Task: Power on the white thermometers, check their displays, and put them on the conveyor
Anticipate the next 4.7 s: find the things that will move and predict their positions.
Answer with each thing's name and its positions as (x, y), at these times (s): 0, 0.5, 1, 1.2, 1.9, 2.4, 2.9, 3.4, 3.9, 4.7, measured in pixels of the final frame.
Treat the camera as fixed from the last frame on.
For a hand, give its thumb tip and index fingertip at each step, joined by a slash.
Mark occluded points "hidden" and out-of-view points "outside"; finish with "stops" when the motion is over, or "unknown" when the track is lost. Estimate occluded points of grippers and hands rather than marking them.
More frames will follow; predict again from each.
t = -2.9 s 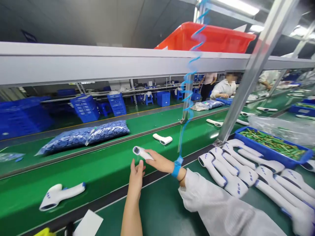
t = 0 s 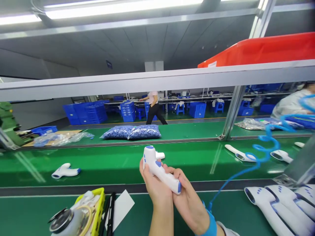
white infrared thermometer: (159, 170) (167, 168) (162, 168) (169, 171) (181, 165) (166, 172) (173, 173) (170, 170) (148, 168) (143, 170)
white infrared thermometer: (160, 155) (176, 150) (192, 145) (199, 143) (215, 169) (211, 208) (243, 206) stops
white infrared thermometer: (240, 154) (240, 154) (240, 154) (240, 154) (240, 154) (240, 154) (240, 154) (240, 154) (240, 154) (187, 185)
left hand: (147, 163)/(145, 158) (152, 159)/(151, 154) (150, 158)/(147, 153) (157, 159)/(154, 154) (184, 169)/(175, 155) (163, 164)/(159, 159) unknown

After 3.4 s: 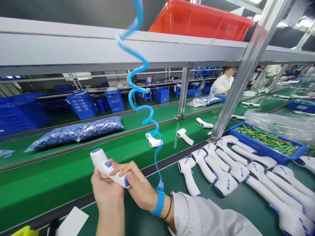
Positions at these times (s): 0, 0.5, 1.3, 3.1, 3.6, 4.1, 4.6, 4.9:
white infrared thermometer: (108, 168) (99, 171) (101, 169) outside stops
white infrared thermometer: (154, 140) (154, 140) (151, 166) (173, 186) stops
white infrared thermometer: (185, 136) (185, 136) (185, 136) (159, 142) (149, 156) (152, 159) (151, 159) (149, 158)
right hand: (129, 174)/(123, 177) (111, 170)/(113, 169) (149, 183)/(145, 178) (160, 138)/(162, 129) (155, 142)/(149, 133) (157, 143)/(154, 138) (157, 146)/(152, 138) (155, 152)/(149, 137)

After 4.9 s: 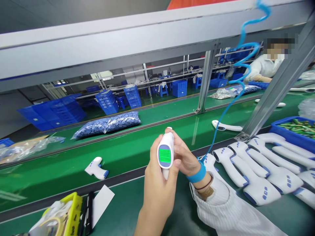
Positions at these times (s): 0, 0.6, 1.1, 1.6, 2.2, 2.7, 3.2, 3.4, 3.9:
white infrared thermometer: (166, 153) (148, 156) (128, 159) (112, 162) (127, 156) (142, 155) (143, 153) (132, 155) (132, 155)
white infrared thermometer: (169, 128) (169, 128) (169, 128) (169, 128) (158, 181) (177, 196) stops
white infrared thermometer: (226, 126) (226, 126) (226, 126) (226, 126) (226, 126) (179, 138) (150, 138) (130, 153) (168, 154)
left hand: (175, 157)/(162, 137) (141, 146)/(134, 136) (122, 155)/(127, 149) (108, 157)/(110, 150) (117, 153)/(113, 147) (134, 146)/(129, 142) (145, 148)/(138, 145) (144, 144)/(142, 137) (181, 161)/(164, 138)
right hand: (172, 147)/(166, 132) (154, 158)/(153, 134) (143, 178)/(131, 180) (135, 145)/(132, 144) (175, 200)/(157, 180) (185, 142)/(181, 137) (162, 142)/(160, 135) (152, 147)/(146, 143) (177, 136)/(170, 130)

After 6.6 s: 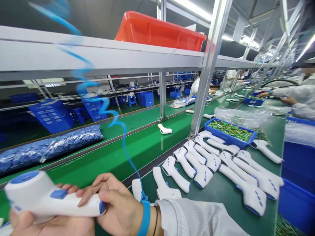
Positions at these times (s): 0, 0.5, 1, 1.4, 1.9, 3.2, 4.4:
white infrared thermometer: (52, 197) (71, 196) (69, 192) (83, 178) (114, 182) outside outside
white infrared thermometer: (164, 129) (164, 129) (138, 138) (116, 145) (132, 156) (111, 176) (97, 178)
right hand: (94, 205)/(97, 187) (128, 138)/(129, 139) unknown

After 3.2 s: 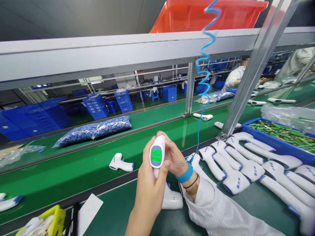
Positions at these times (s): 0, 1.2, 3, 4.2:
white infrared thermometer: (157, 154) (152, 151) (109, 163) (138, 161)
white infrared thermometer: (221, 125) (221, 125) (177, 136) (160, 143)
left hand: (166, 158)/(154, 139) (157, 154)/(146, 139) (108, 156)/(111, 150) (139, 153)/(130, 150)
right hand: (163, 139)/(159, 136) (158, 145)/(154, 134) (171, 123)/(170, 123) (162, 131)/(163, 127)

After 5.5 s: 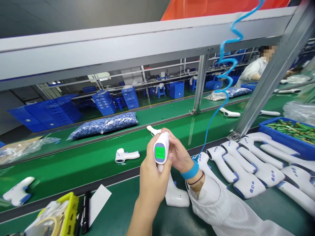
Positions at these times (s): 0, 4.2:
white infrared thermometer: (161, 150) (145, 154)
white infrared thermometer: (230, 113) (178, 128)
left hand: (170, 153)/(161, 136) (143, 144)/(138, 140)
right hand: (167, 137)/(164, 133) (174, 131)/(175, 127)

